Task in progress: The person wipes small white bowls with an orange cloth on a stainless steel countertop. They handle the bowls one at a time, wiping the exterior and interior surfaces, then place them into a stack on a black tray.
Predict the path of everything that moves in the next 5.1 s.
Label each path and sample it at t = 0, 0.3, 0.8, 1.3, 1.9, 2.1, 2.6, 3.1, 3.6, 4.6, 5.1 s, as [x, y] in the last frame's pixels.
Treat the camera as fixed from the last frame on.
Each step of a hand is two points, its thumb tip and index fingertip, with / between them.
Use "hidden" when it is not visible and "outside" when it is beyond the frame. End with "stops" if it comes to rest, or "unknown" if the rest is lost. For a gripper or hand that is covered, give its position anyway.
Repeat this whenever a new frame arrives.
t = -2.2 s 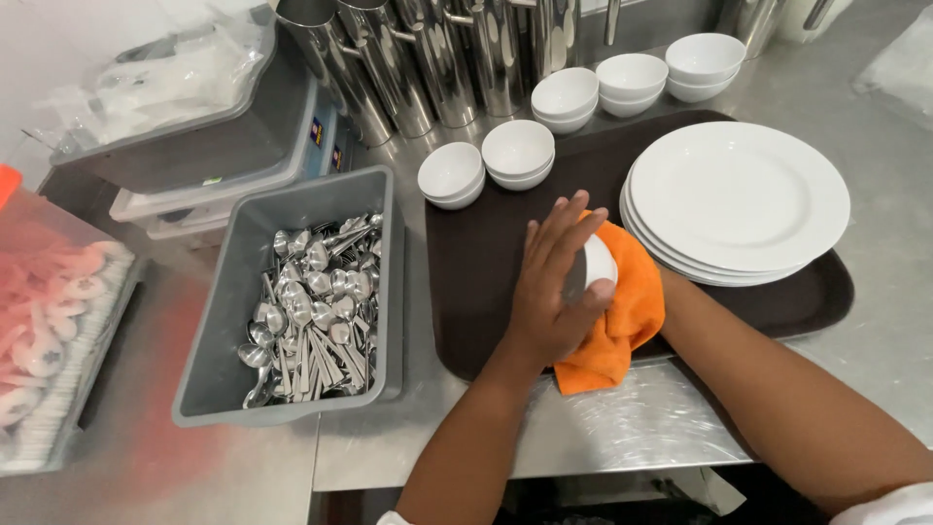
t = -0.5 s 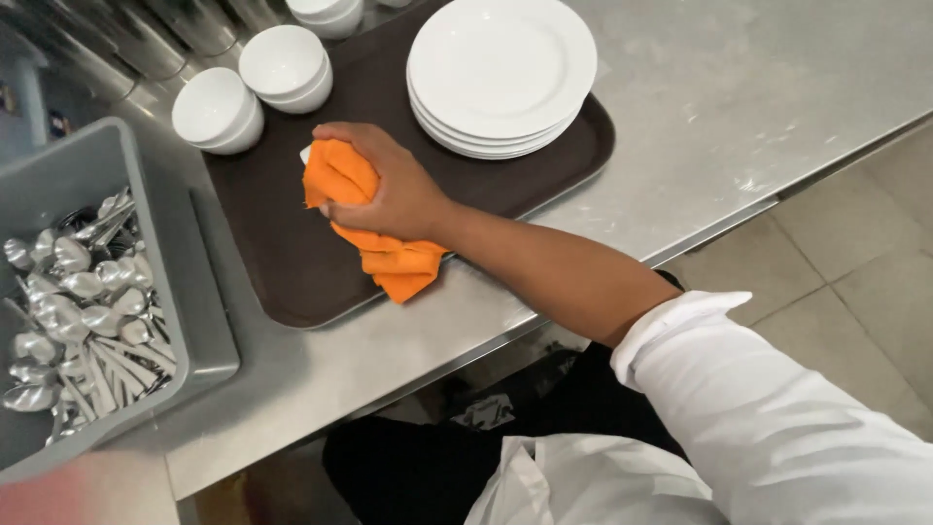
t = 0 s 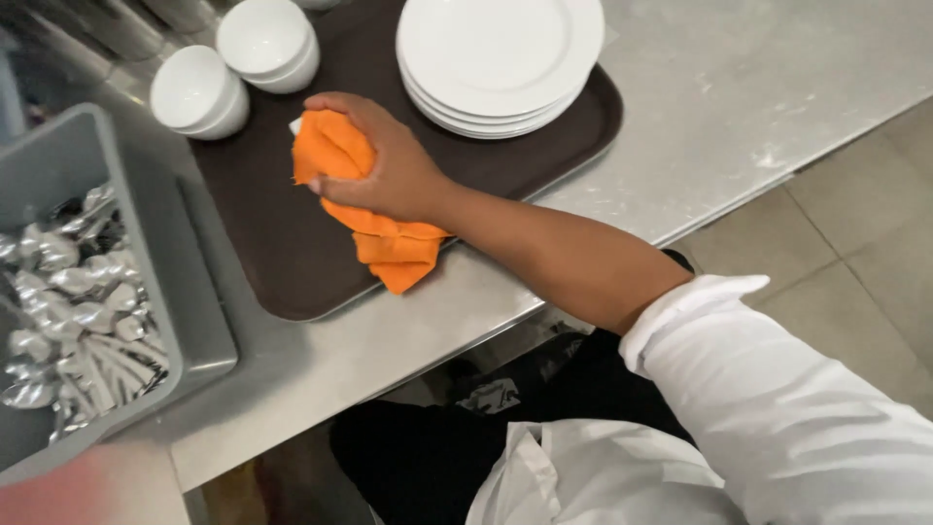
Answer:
small white bowl: [308, 137] [316, 130] [329, 130] [283, 158] [353, 153] [312, 145] [317, 145] [323, 146] [299, 159] [322, 151] [324, 148]
orange cloth: [362, 197] [370, 199] [395, 199] [317, 196] [408, 191] [378, 206] [328, 190] [404, 199] [392, 206] [364, 197] [395, 212]
right hand: [316, 185]/[308, 111] [315, 166]/[323, 83] [333, 93]/[320, 103] [295, 203]/[260, 151] [358, 138]/[337, 111] [326, 132]/[316, 123] [309, 183]/[270, 139] [331, 125]/[323, 106] [330, 140]/[343, 138] [335, 141]/[306, 96] [330, 112]/[300, 117]

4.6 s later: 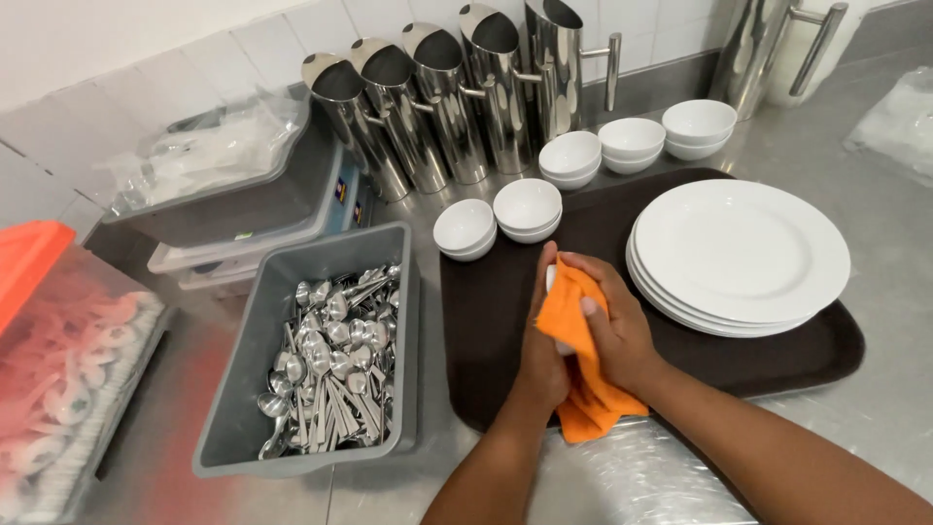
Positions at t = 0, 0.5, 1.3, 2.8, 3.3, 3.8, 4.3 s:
small white bowl: [560, 303] [565, 303] [585, 312] [567, 305] [572, 306] [536, 291] [600, 318]
orange cloth: [583, 350] [601, 369] [608, 363] [602, 368] [604, 365] [567, 363] [629, 361]
left hand: [555, 288]/[545, 251] [575, 309]/[552, 253] [630, 329]/[589, 256] [565, 296]/[551, 250] [571, 303]/[563, 257] [515, 280]/[531, 252] [641, 335]/[586, 248]
right hand: [577, 301]/[562, 263] [580, 280]/[543, 271] [572, 295]/[584, 259] [579, 270]/[550, 291] [569, 277]/[556, 258] [545, 337]/[528, 291] [584, 285]/[572, 250]

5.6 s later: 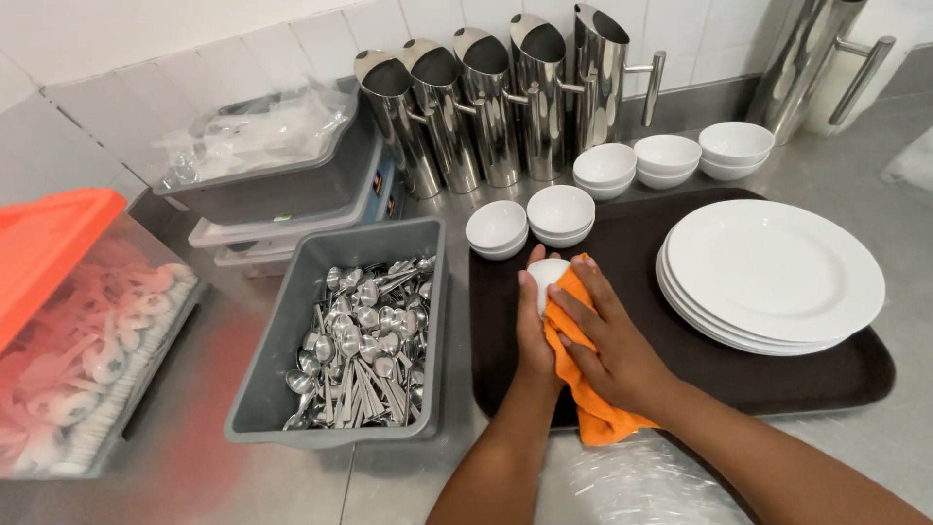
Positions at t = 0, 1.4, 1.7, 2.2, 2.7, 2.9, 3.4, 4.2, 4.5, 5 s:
small white bowl: [550, 286] [613, 322] [588, 308] [546, 291] [604, 324] [587, 311] [604, 324] [590, 316] [604, 314] [583, 298]
orange cloth: [586, 357] [629, 373] [613, 372] [581, 342] [628, 383] [621, 382] [625, 382] [618, 362] [625, 370] [616, 367]
left hand: [517, 279]/[542, 247] [649, 352]/[620, 265] [590, 305]/[575, 259] [519, 273]/[548, 253] [660, 343]/[605, 264] [631, 326]/[588, 265] [590, 300]/[598, 262] [588, 290]/[581, 249] [619, 324]/[593, 266] [606, 302]/[560, 269]
right hand: [563, 338]/[552, 291] [602, 291]/[585, 281] [584, 307]/[576, 284] [561, 343]/[548, 301] [589, 293]/[573, 282] [599, 281]/[581, 276] [602, 273]/[586, 277] [595, 295]/[591, 252] [618, 289]/[593, 293] [602, 303]/[590, 291]

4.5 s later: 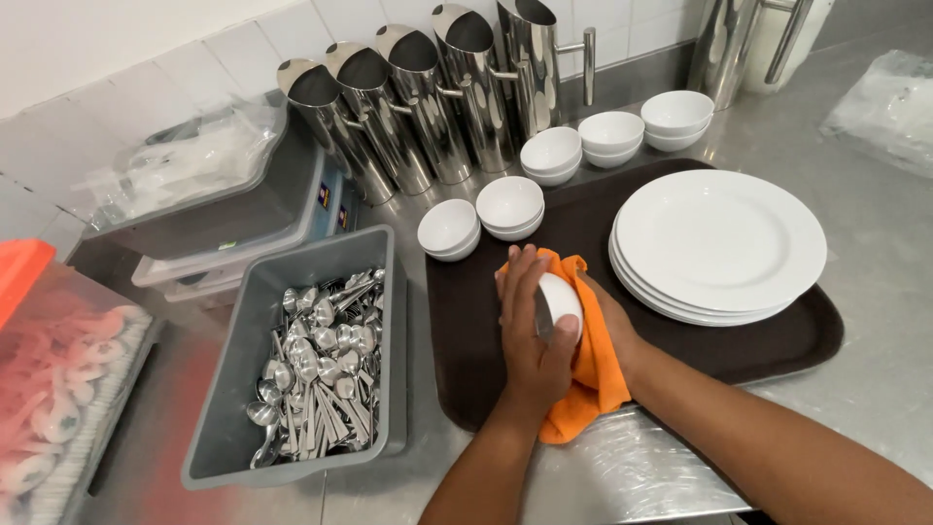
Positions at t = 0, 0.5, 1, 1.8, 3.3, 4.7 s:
small white bowl: [560, 306] [538, 292] [522, 296] [539, 285] [531, 295] [544, 295]
orange cloth: [589, 359] [580, 357] [557, 344] [580, 354] [569, 363] [574, 349]
left hand: [570, 318]/[542, 260] [560, 294]/[514, 265] [518, 267]/[534, 268] [506, 293]/[519, 273] [556, 305]/[526, 267] [529, 284]/[531, 275]
right hand: [572, 279]/[552, 284] [557, 295]/[548, 282] [524, 318]/[529, 260] [556, 278]/[558, 282] [564, 289]/[562, 291] [558, 291]/[576, 274]

